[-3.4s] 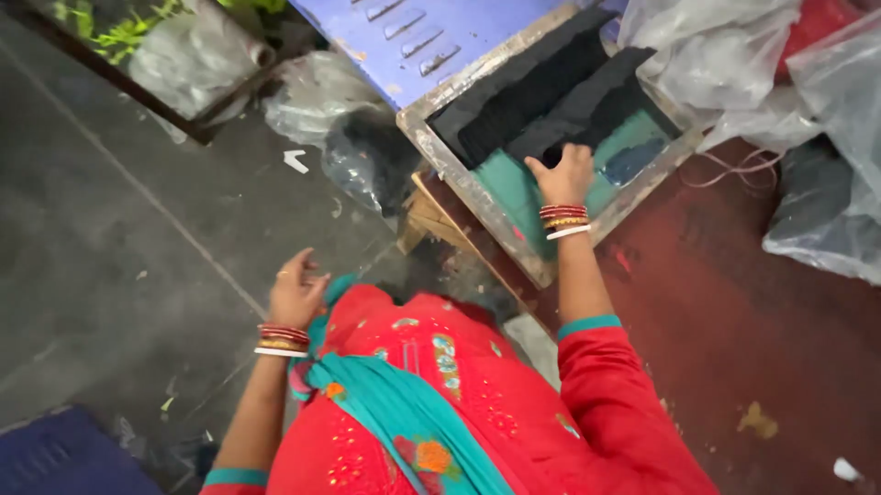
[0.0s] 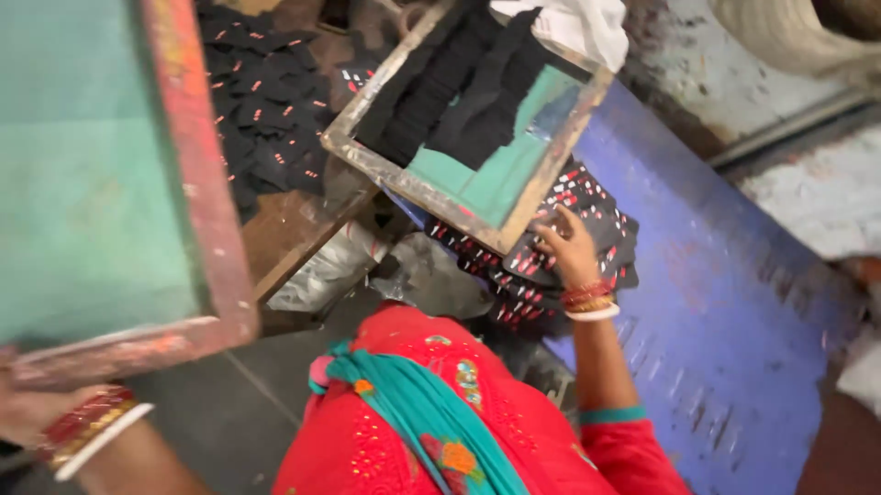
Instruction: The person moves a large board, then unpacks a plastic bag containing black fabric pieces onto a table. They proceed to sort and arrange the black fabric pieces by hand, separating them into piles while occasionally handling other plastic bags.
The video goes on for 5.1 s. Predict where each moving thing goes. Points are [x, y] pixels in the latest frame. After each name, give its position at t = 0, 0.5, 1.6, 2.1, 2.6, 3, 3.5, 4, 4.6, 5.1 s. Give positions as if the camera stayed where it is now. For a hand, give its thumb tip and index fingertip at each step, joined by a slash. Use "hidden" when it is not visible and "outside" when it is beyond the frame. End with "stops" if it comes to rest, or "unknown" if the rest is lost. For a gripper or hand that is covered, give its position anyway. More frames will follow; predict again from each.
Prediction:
red-framed green screen board: [96, 179] [335, 185] [464, 263] stops
left hand: [39, 380]/[24, 375] [289, 364]/[282, 332] [551, 318]/[545, 327] [706, 433]/[701, 423] [825, 302]/[813, 294] [764, 153]/[755, 159] [796, 191]/[786, 188] outside/[873, 336] outside outside
right hand: [547, 227]/[555, 210] [625, 384]/[632, 354] outside outside outside outside outside outside/[874, 275] outside outside

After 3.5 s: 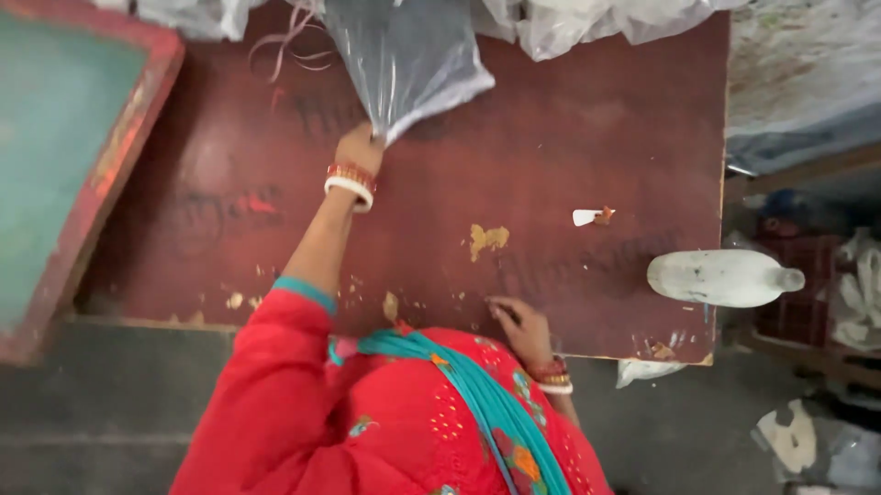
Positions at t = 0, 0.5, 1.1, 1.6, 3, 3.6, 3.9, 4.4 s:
small clear plastic bag: [406, 62] [404, 187] [452, 288] [446, 312] [439, 310] [361, 292] [376, 286] [382, 276]
left hand: [381, 134]/[379, 128] [437, 294]/[429, 295] [423, 306]/[420, 270] [434, 344]/[425, 342] [318, 289]/[327, 276] [402, 333]/[411, 321] [324, 360]/[330, 348] [405, 403]/[405, 391]
right hand: [499, 309]/[496, 299] [455, 203]/[459, 219] [440, 251]/[446, 263] [446, 364]/[444, 323] [514, 391]/[522, 391] [420, 363]/[433, 329] [443, 318]/[440, 309] [497, 298]/[494, 290]

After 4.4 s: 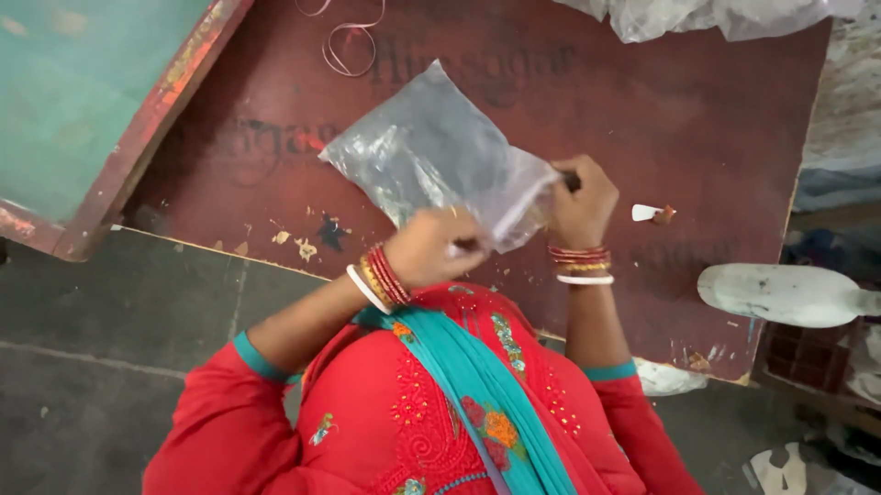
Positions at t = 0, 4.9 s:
small clear plastic bag: [434, 158] [716, 165]
right hand: [555, 175]/[554, 168] [699, 197]/[717, 184]

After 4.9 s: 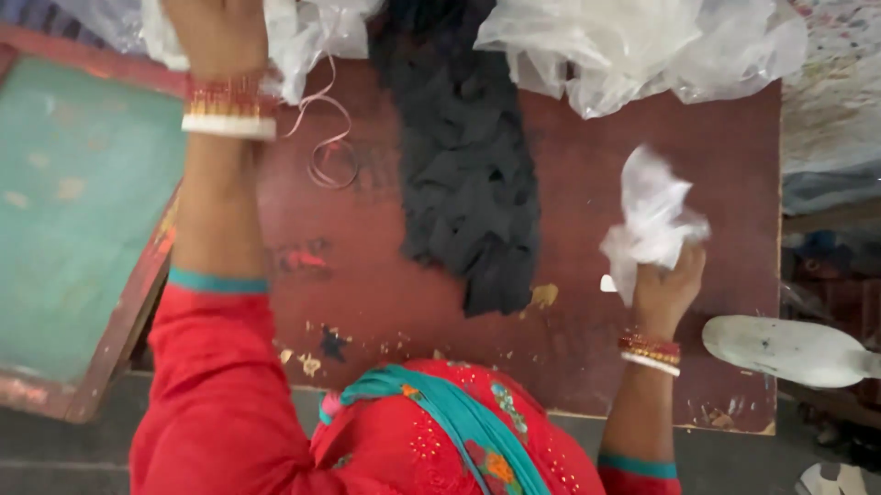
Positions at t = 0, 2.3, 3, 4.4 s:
small clear plastic bag: [650, 220] [384, 282] [356, 282] [438, 140]
large clear plastic bag: hidden outside [731, 93] hidden
right hand: [640, 251]/[655, 238] outside [800, 92]/[809, 68] [436, 251]/[422, 232]

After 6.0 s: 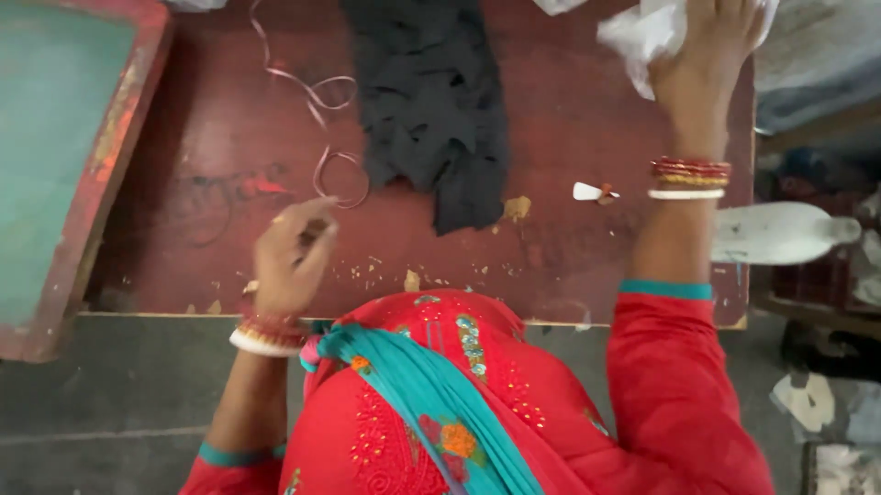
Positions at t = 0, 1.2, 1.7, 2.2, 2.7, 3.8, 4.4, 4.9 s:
small clear plastic bag: [654, 34] outside stops
whitish plastic bottle: [778, 234] [778, 234] [778, 234] [778, 234] [778, 234] [702, 112] [743, 42] [736, 38]
small brown stopper: [607, 194] [607, 194] [596, 174] [593, 194] hidden hidden hidden hidden
right hand: [663, 59]/outside [637, 165]/[639, 154] [606, 164]/[607, 152] [615, 194]/[615, 187] [606, 196]/[607, 177] [823, 168]/[831, 149] outside unknown

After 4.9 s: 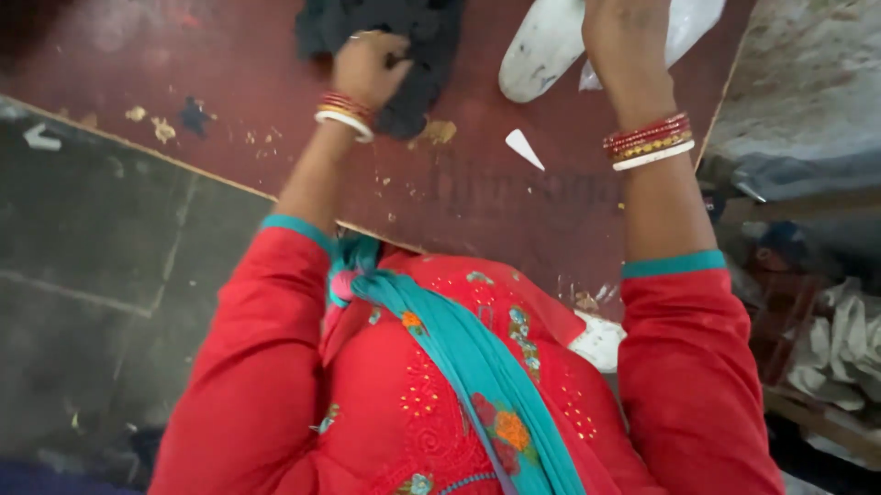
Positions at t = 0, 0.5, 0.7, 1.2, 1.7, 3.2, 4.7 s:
whitish plastic bottle: [528, 90] [510, 85] stops
black fabric piece: hidden hidden hidden hidden [393, 196] [205, 134] [205, 134]
black fabric piece: hidden hidden hidden hidden hidden [383, 185] [220, 104]
left hand: [408, 66]/[407, 44] [382, 176]/[380, 149] [383, 179]/[383, 158] [382, 189]/[381, 171] [385, 178]/[379, 167] [373, 199]/[364, 181] [363, 206]/[351, 178]

